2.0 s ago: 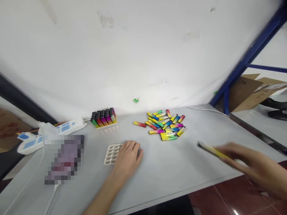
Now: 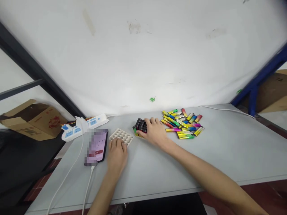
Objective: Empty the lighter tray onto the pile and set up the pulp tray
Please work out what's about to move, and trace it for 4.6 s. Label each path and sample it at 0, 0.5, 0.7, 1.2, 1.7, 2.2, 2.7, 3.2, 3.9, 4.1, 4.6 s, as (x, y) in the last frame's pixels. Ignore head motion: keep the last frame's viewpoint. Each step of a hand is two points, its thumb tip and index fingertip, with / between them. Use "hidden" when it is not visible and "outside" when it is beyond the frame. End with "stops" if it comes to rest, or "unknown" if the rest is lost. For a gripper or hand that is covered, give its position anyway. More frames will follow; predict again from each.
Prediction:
empty white molded tray: (121, 138) (125, 121) stops
white lighter holder tray: (142, 131) (153, 140) (153, 139) (156, 141) (157, 140) (152, 137) (152, 137) (150, 135) stops
left hand: (123, 143)/(125, 143) (129, 128)/(129, 122) (133, 128)/(131, 122) (158, 157)/(145, 136) (166, 146)/(148, 126) (157, 146)/(152, 124) (156, 145)/(152, 126) (156, 146)/(146, 122) stops
right hand: (138, 131)/(145, 122) (151, 146)/(153, 128) (151, 146)/(153, 128) (153, 141)/(157, 128) (150, 123)/(156, 129) (154, 124)/(159, 133) (160, 123)/(163, 126) (153, 138)/(151, 123) (162, 129)/(159, 120) (151, 137)/(148, 126) (167, 129)/(162, 123)

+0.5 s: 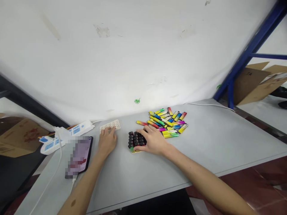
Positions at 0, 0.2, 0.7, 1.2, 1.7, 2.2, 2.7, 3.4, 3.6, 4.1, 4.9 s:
white lighter holder tray: (137, 143) (137, 143) (140, 144) (141, 143) (136, 141) (136, 141) (135, 138) (135, 139) (134, 139) (134, 139) (131, 139)
left hand: (114, 133)/(115, 127) (117, 133)/(116, 127) (142, 160)/(129, 141) (150, 148)/(131, 130) (141, 149)/(136, 127) (141, 149)/(135, 129) (141, 149)/(130, 126) (140, 149)/(130, 126) (139, 149)/(129, 127) (139, 150)/(130, 127) (137, 149)/(129, 127)
right hand: (134, 150)/(136, 132) (134, 151)/(137, 131) (136, 145)/(141, 131) (132, 127)/(140, 132) (137, 128)/(144, 135) (142, 126)/(148, 128) (136, 142)/(135, 126) (145, 132)/(143, 123) (134, 141)/(132, 129) (151, 131)/(147, 125) (149, 134)/(143, 127)

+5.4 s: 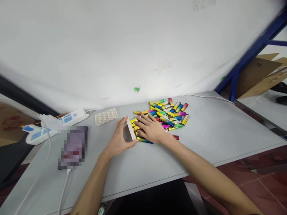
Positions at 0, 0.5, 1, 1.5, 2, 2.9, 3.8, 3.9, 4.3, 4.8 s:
white lighter holder tray: (130, 129) (125, 131) (127, 131) (114, 142) (111, 151) stops
pile of colorful lighters: (165, 117) (163, 119) (163, 119) (163, 122) (161, 123) (163, 120) (159, 120) stops
left hand: (136, 139)/(129, 117) (132, 140)/(124, 118) (134, 140)/(124, 119) (124, 148)/(108, 131) (142, 152)/(135, 137) (144, 123)/(139, 114) (142, 112)/(138, 106) (142, 112)/(139, 105) (140, 110)/(140, 106) (141, 119)/(139, 112)
right hand: (138, 130)/(135, 123) (142, 128)/(139, 122) (135, 137)/(132, 133) (136, 135)/(135, 133) (159, 129)/(160, 117) (149, 124)/(149, 114) (143, 115)/(143, 107) (143, 115)/(143, 107) (144, 115)/(144, 109) (153, 106)/(154, 102)

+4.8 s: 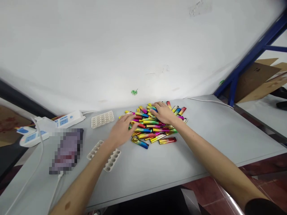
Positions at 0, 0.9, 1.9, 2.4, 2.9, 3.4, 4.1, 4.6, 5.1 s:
white lighter holder tray: (104, 156) (108, 157) (145, 158) (144, 158) (143, 158) (142, 158) (142, 155) stops
blue and gold lighter: (140, 143) (140, 143) (140, 143) (140, 143) (140, 142) (141, 140) (162, 126) (160, 128) (166, 129)
left hand: (137, 122)/(136, 115) (113, 150)/(110, 147) (131, 156)/(131, 149) (130, 156)/(131, 150) (139, 163)/(136, 152) stops
right hand: (150, 109)/(151, 105) (158, 125)/(158, 118) (170, 122)/(168, 121) (170, 122)/(167, 123) (147, 143)/(147, 140) (143, 143)/(143, 140) (161, 120)/(157, 121) (160, 122)/(161, 125) (165, 119)/(167, 132)

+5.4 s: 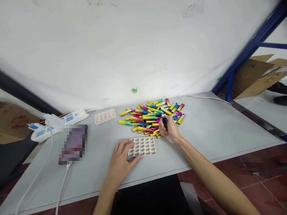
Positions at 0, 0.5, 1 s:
blue and gold lighter: (165, 122) (164, 123) (150, 126)
right hand: (164, 114)/(164, 126) (162, 115)/(163, 126) (146, 129)/(148, 124)

